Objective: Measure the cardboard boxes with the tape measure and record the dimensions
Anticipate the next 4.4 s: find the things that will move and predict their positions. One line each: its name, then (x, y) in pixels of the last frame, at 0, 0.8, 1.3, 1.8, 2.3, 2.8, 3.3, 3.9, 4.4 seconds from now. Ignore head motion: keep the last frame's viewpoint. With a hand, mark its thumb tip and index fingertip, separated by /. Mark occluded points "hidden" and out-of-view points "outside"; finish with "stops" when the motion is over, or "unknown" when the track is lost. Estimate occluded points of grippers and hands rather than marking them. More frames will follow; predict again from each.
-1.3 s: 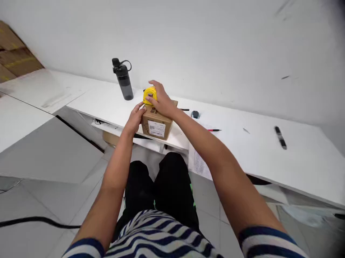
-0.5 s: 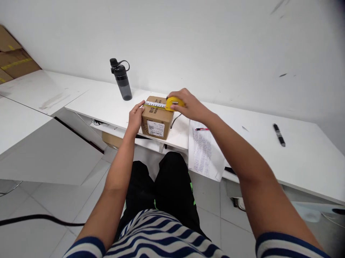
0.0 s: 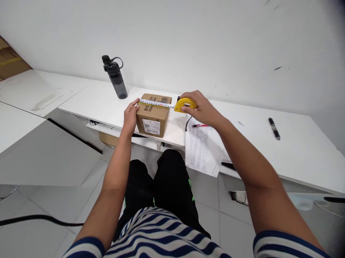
yellow tape measure: (185, 105) (180, 106) (180, 106) (180, 104) (149, 94) (141, 94) (144, 90) stops
red pen: (200, 125) (200, 125) (200, 125) (200, 125) (200, 125) (200, 125) (202, 122) (218, 122) (232, 122)
left hand: (138, 105)/(140, 99) (138, 105)/(140, 99) (138, 105)/(140, 100) (138, 104)/(140, 100) (138, 105)/(139, 98) (136, 103)/(137, 94) (139, 106)/(131, 94) (198, 140)/(199, 135) (198, 140)/(200, 136)
right hand: (182, 109)/(179, 99) (177, 111)/(173, 99) (177, 112)/(173, 100) (177, 112)/(176, 95) (145, 100)/(143, 83) (137, 96)/(139, 75) (211, 120)/(208, 116) unknown

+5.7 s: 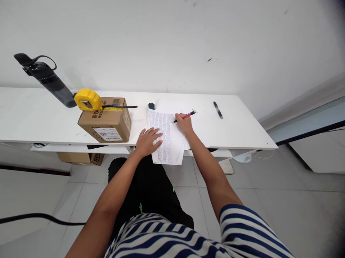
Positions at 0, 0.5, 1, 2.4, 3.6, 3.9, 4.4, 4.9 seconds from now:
yellow tape measure: (88, 100) (88, 100) (88, 100) (90, 109) (130, 110) (131, 110) (126, 107) (76, 109)
small cardboard box with white labels: (106, 121) (106, 121) (106, 121) (106, 121) (106, 121) (106, 121) (106, 121) (114, 133)
red pen: (185, 117) (185, 116) (180, 122) (159, 135) stops
left hand: (161, 141)/(163, 134) (161, 141)/(162, 135) (161, 146)/(162, 138) (88, 121)/(84, 109) (87, 121)/(84, 110) (87, 120)/(84, 110) (85, 120)/(82, 110) (87, 124)/(73, 116)
right hand: (176, 115)/(178, 121) (178, 115)/(179, 121) (177, 118)/(178, 116) (85, 115)/(78, 104) (125, 117)/(120, 106) (125, 117)/(119, 106) (119, 114)/(113, 102) (71, 114)/(62, 92)

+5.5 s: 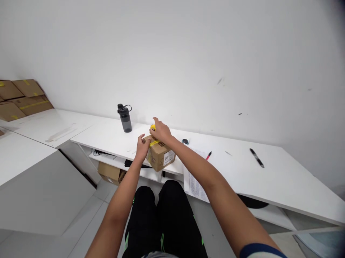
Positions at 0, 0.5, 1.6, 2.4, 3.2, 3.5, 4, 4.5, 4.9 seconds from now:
yellow tape measure: (153, 128) (155, 131) (155, 132) (156, 140) (153, 139) (183, 143) (182, 143) (148, 138) (170, 159)
left hand: (150, 138)/(144, 134) (150, 138)/(152, 133) (150, 138)/(151, 134) (140, 149)/(141, 149) (151, 148)/(147, 139) (150, 148)/(148, 141) (149, 148)/(148, 140) (150, 148)/(143, 139) (171, 166)/(166, 156)
right hand: (152, 129)/(154, 118) (154, 134)/(154, 122) (154, 133)/(155, 122) (153, 139)/(157, 126) (154, 144)/(148, 131) (180, 149)/(177, 135) (179, 147)/(178, 131) (147, 141)/(144, 127) (176, 164)/(178, 142)

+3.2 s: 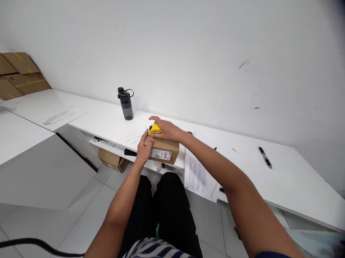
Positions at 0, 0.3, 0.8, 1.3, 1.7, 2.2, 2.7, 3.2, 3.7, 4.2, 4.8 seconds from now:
yellow tape measure: (155, 130) (188, 137) (187, 136) (149, 128) (173, 155) (203, 155) stops
small cardboard box with white labels: (163, 149) (162, 142) stops
red pen: (215, 149) (215, 149) (215, 149) (215, 149) (215, 149) (207, 143) (224, 149) (222, 149) (224, 150) stops
left hand: (152, 139)/(148, 130) (150, 140)/(149, 131) (150, 139)/(148, 130) (150, 139)/(143, 128) (174, 163)/(168, 150) (210, 160)/(202, 158) (209, 160)/(199, 157) stops
right hand: (155, 135)/(149, 120) (184, 143)/(182, 127) (183, 141)/(183, 123) (148, 132)/(146, 115) (180, 162)/(184, 136) (219, 147)/(215, 144) (216, 143)/(215, 150) (214, 145)/(215, 152) stops

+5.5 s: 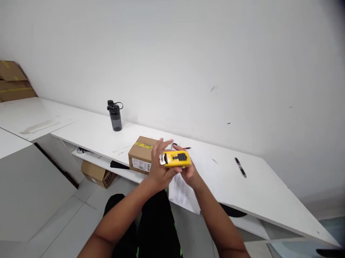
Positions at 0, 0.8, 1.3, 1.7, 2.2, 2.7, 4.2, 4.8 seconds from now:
yellow tape measure: (176, 158) (146, 144) (173, 153) (131, 142) (146, 136) (152, 144) (168, 155) (182, 150)
small cardboard box with white labels: (142, 155) (142, 155) (142, 155) (151, 157) (146, 159) (146, 158) (152, 146) (145, 146)
left hand: (180, 173)/(176, 152) (133, 150)/(135, 144) (132, 149)/(135, 144) (137, 154)/(129, 148) (140, 147)/(134, 143) (140, 148)/(137, 141) (143, 137)/(140, 129) (142, 155)/(136, 139)
right hand: (183, 166)/(175, 147) (144, 150)/(149, 142) (170, 157)/(174, 151) (130, 148)/(135, 141) (143, 137)/(150, 135) (149, 149)/(156, 143) (166, 161)/(171, 151) (183, 149)/(182, 150)

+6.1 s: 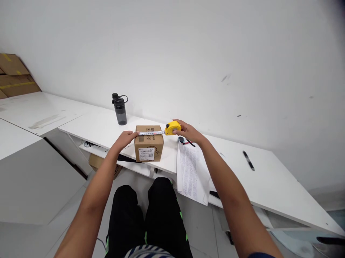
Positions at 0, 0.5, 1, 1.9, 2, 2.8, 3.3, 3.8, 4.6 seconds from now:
small cardboard box with white labels: (149, 143) (149, 143) (149, 143) (152, 140) (152, 141) (154, 139) stops
red pen: (187, 143) (187, 143) (187, 143) (206, 139) (207, 152) (212, 156) stops
left hand: (138, 133)/(134, 138) (141, 132)/(139, 128) (140, 133)/(139, 128) (143, 131)/(143, 128) stops
right hand: (175, 132)/(172, 121) (172, 134)/(171, 122) (184, 124)/(179, 123) (204, 143)/(205, 144) (205, 147)/(207, 152) (203, 153)/(202, 159) stops

